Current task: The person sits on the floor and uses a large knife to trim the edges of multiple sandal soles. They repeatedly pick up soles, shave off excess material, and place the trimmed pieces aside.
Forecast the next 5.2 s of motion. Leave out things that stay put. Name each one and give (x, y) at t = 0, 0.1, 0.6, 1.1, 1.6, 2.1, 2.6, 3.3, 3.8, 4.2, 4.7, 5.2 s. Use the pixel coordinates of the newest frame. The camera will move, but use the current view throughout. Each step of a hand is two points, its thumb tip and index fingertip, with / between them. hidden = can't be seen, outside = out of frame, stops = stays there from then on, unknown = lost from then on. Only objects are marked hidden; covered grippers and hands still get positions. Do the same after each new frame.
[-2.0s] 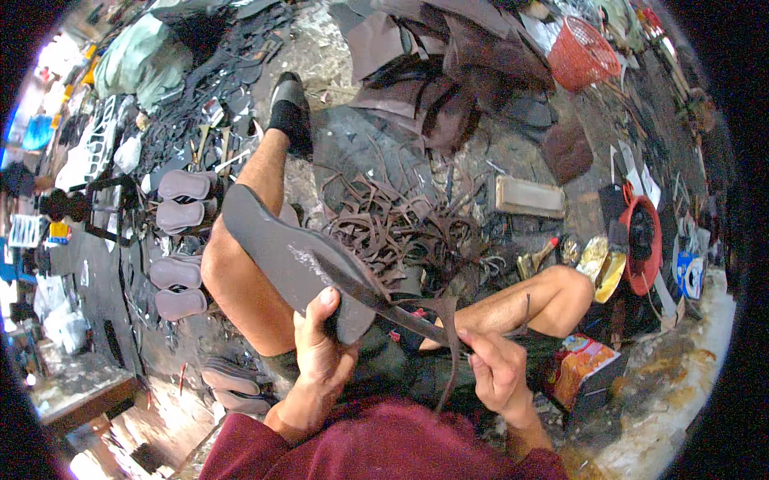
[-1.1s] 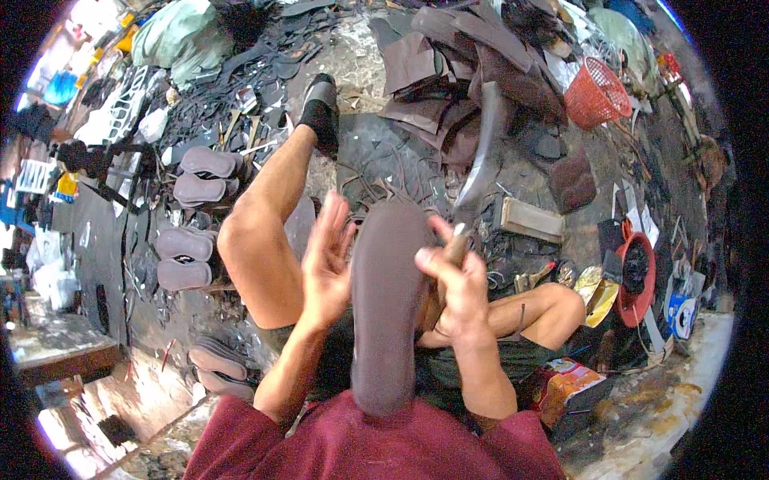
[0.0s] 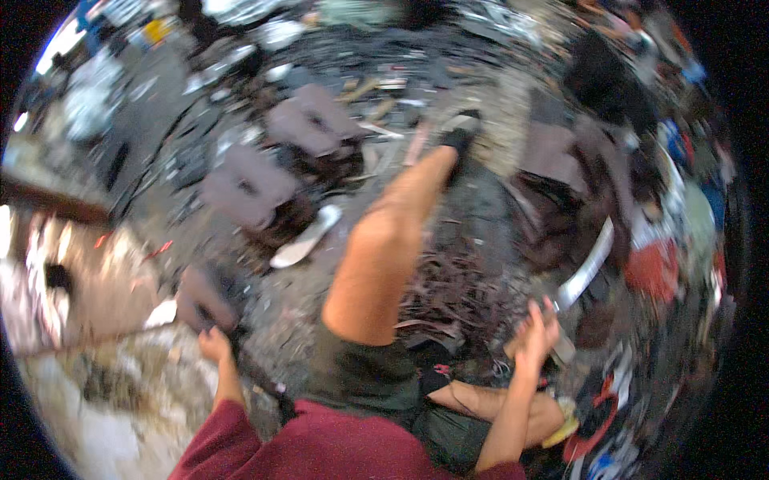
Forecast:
large curved knife: (579, 278) (590, 247) (592, 270) (594, 291) (559, 359) (597, 347) (610, 354) (448, 335) (442, 289) (486, 212) (495, 301) (425, 343)
gray and brown sandal sole: hidden hidden (566, 166) (554, 242) (539, 257) (560, 274) (491, 280) (452, 282) (441, 290) (457, 299) (423, 378) (402, 380)
gray and brown sandal sole: hidden hidden (536, 158) (517, 224) (508, 226) (537, 291) (506, 285) (476, 263) (468, 294) (493, 301) (494, 251) (494, 251)
left hand: (214, 330)/(203, 332) (213, 315)/(199, 313) (285, 255)/(275, 235) (473, 288)/(478, 262) (505, 276)/(503, 239) (506, 325)/(538, 309) (482, 299)/(461, 269) (466, 312)/(439, 268) (449, 332)/(421, 276) (457, 343)/(437, 289) (459, 320)/(455, 307) (439, 344)/(438, 327)
right hand: (533, 305)/(543, 299) (543, 280)/(549, 280) (527, 195)/(548, 201) (549, 282)/(553, 293) (511, 364)/(511, 372) (559, 349)/(560, 342) (559, 390)/(575, 371) (457, 408)/(460, 388) (455, 369)/(456, 352) (482, 278)/(480, 256) (461, 398)/(480, 370) (458, 389)/(466, 367)

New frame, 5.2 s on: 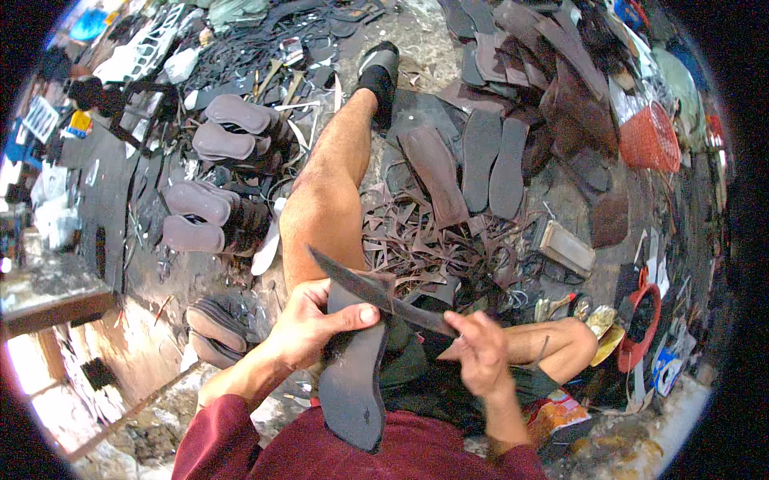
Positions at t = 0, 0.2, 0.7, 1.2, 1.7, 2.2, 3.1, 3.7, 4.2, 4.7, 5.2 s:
large curved knife: (390, 304) (349, 286) (477, 154) (474, 291) (427, 325) (382, 181) (336, 288) (472, 189) (444, 283) (586, 215) (564, 225)
gray and brown sandal sole: (353, 360) (356, 360) (348, 263) (409, 233) (359, 245) (367, 255) (362, 346) (391, 206) (385, 234) (460, 308) (209, 142)
left hand: (376, 309)/(380, 287) (395, 326)/(396, 302) (382, 259)/(421, 237) (435, 249)/(443, 250) (368, 281)/(383, 279) (403, 316)/(390, 284) (379, 327)/(386, 307) (410, 268)/(382, 221) (409, 289)/(386, 251) (426, 298)/(397, 237) (201, 146)/(181, 158)
right hand: (451, 340)/(446, 315) (452, 308)/(430, 279) (519, 280)/(511, 238) (500, 361)/(511, 334) (484, 369)/(481, 349) (437, 253)/(430, 223) (448, 317)/(421, 283) (494, 327)/(484, 289) (477, 338)/(479, 306) (488, 293)/(528, 245) (534, 260)/(541, 251)

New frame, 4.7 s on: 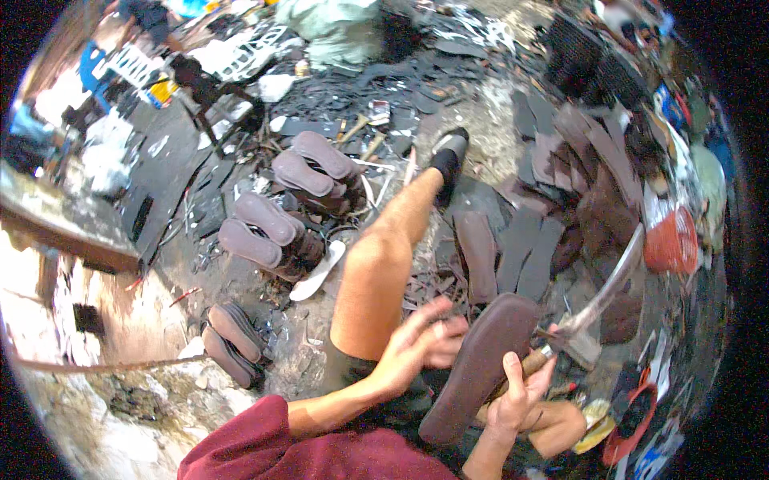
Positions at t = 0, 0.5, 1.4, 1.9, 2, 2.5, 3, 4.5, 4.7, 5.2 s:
large curved knife: (595, 306) (579, 320) (571, 299) (435, 397) (429, 361) (385, 317) (546, 278) (403, 309) (418, 370) (408, 326)
gray and brown sandal sole: (481, 366) (294, 170) (305, 171) stops
gray and brown sandal sole: (477, 254) (477, 254) (454, 353) (378, 386) (376, 389) (371, 408) (415, 291) (357, 393) (357, 397) (363, 409)
left hand: (457, 350)/(445, 299) (286, 170)/(263, 173) (450, 319)/(450, 295) (402, 326)/(409, 323) (406, 330)/(412, 324) (421, 361)/(422, 343) (475, 307)/(457, 282) (406, 324)/(414, 319) (403, 329)/(413, 325) (420, 358)/(420, 350)
right hand: (506, 357)/(545, 326) (547, 347)/(555, 341) (535, 383)/(549, 357) (454, 434)/(458, 416) (453, 410)/(455, 389) (459, 338)/(441, 313) (518, 383)/(521, 353) (437, 376)/(448, 346) (441, 419)/(447, 398) (470, 365)/(465, 330)

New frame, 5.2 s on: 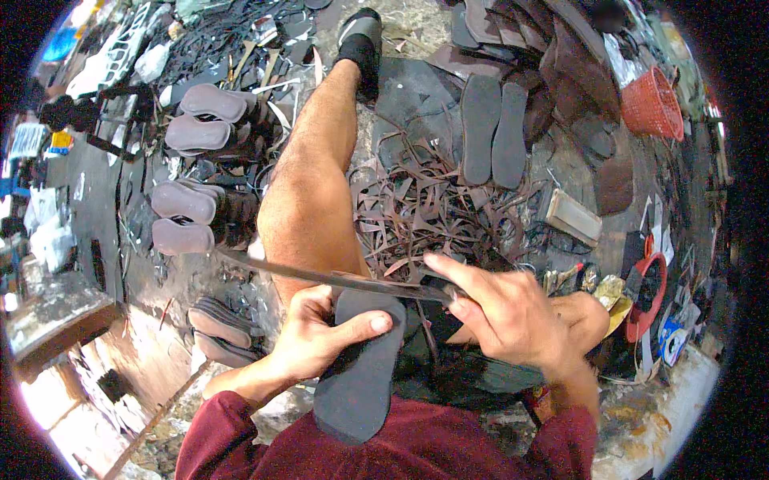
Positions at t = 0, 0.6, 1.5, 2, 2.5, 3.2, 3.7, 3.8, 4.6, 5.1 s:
large curved knife: (354, 282) (484, 258) (433, 298) (367, 176) (565, 148) (544, 177) (575, 194) (506, 203) (392, 251) (598, 182)
gray and brown sandal sole: (361, 364) (423, 206) (374, 228) (375, 237) (442, 260) (462, 321) (451, 269) (426, 275) (416, 296) (465, 268)
left hand: (383, 322)/(383, 304) (450, 264)/(433, 215) (407, 297)/(407, 281) (408, 316)/(406, 281) (410, 337)/(395, 274) (445, 318)/(428, 244) (426, 298)/(396, 232) (428, 288)/(404, 235) (427, 329)/(403, 260) (385, 274)/(339, 217)
right hand: (454, 306)/(433, 263) (502, 318)/(517, 269) (485, 355)/(489, 331) (419, 261)/(421, 231) (493, 238)/(516, 177) (484, 289)/(519, 241) (487, 329)/(503, 277) (501, 333)/(498, 295) (474, 326)/(470, 301) (486, 260)/(506, 214)

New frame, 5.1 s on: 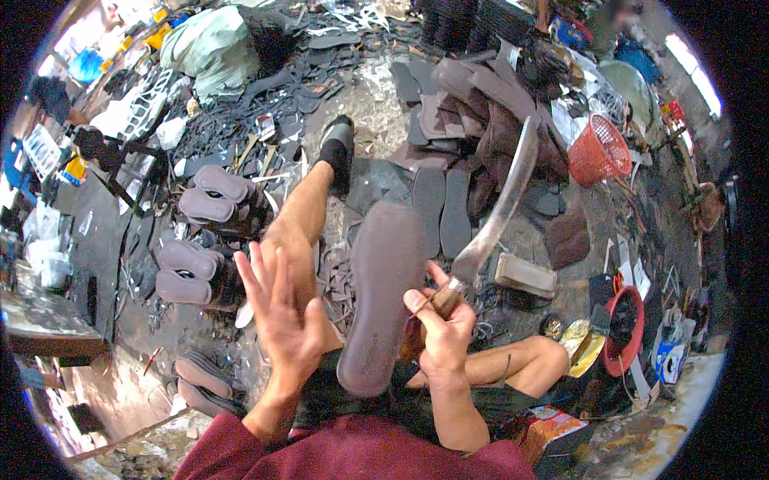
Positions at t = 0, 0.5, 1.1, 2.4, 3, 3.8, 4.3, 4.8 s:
large curved knife: (495, 226) (502, 204) (491, 262) (437, 358) (380, 316) (356, 235) (561, 257) (513, 264)
gray and brown sandal sole: (383, 296) (389, 218) (207, 168) (220, 180) stops
gray and brown sandal sole: (428, 206) (428, 206) (428, 206) (330, 259) (330, 272) (330, 282) (331, 298) (354, 309)
gray and brown sandal sole: (455, 212) (455, 212) (455, 212) (389, 235) (394, 253) (399, 273) (371, 238) (371, 238)
left hand: (332, 307)/(300, 260) (395, 305)/(369, 240) (236, 165)/(218, 168) (332, 257)/(335, 253) (341, 274)/(337, 266) (342, 286)/(338, 278) (339, 318)/(338, 291) (395, 322)/(381, 286)
right hand: (406, 295)/(426, 265) (415, 253)/(424, 249) (456, 297)/(466, 288) (460, 399)/(458, 378) (417, 367)/(416, 346) (380, 279)/(375, 261) (525, 327)/(532, 309) (509, 288)/(505, 292)

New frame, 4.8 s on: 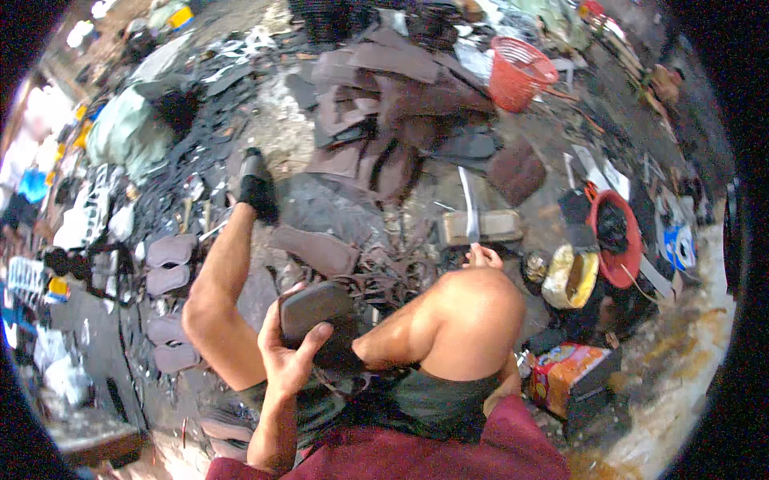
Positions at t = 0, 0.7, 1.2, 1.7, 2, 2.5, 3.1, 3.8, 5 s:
large curved knife: (472, 218) (485, 241) (497, 209) (591, 282) (387, 318) (351, 331) (275, 325) (272, 340) (299, 252)
gray and brown sandal sole: (320, 322) (197, 255) (262, 259) (280, 265) (291, 261) (285, 304) (288, 341) (317, 401) (275, 279)
left hand: (328, 327)/(307, 297) (217, 296)/(213, 278) (242, 274)/(264, 249) (272, 292)/(278, 267) (273, 285)/(285, 262) (278, 316)/(289, 295) (294, 376)/(295, 338) (245, 342)/(262, 329) (278, 327)/(264, 289)
right hand: (476, 244)/(475, 249) (484, 315)/(489, 316) (501, 269)/(509, 261) (562, 320)/(570, 296) (435, 370)/(431, 346) (414, 368)/(405, 344) (360, 358)/(343, 335) (344, 378)/(326, 353) (363, 338)/(369, 296)

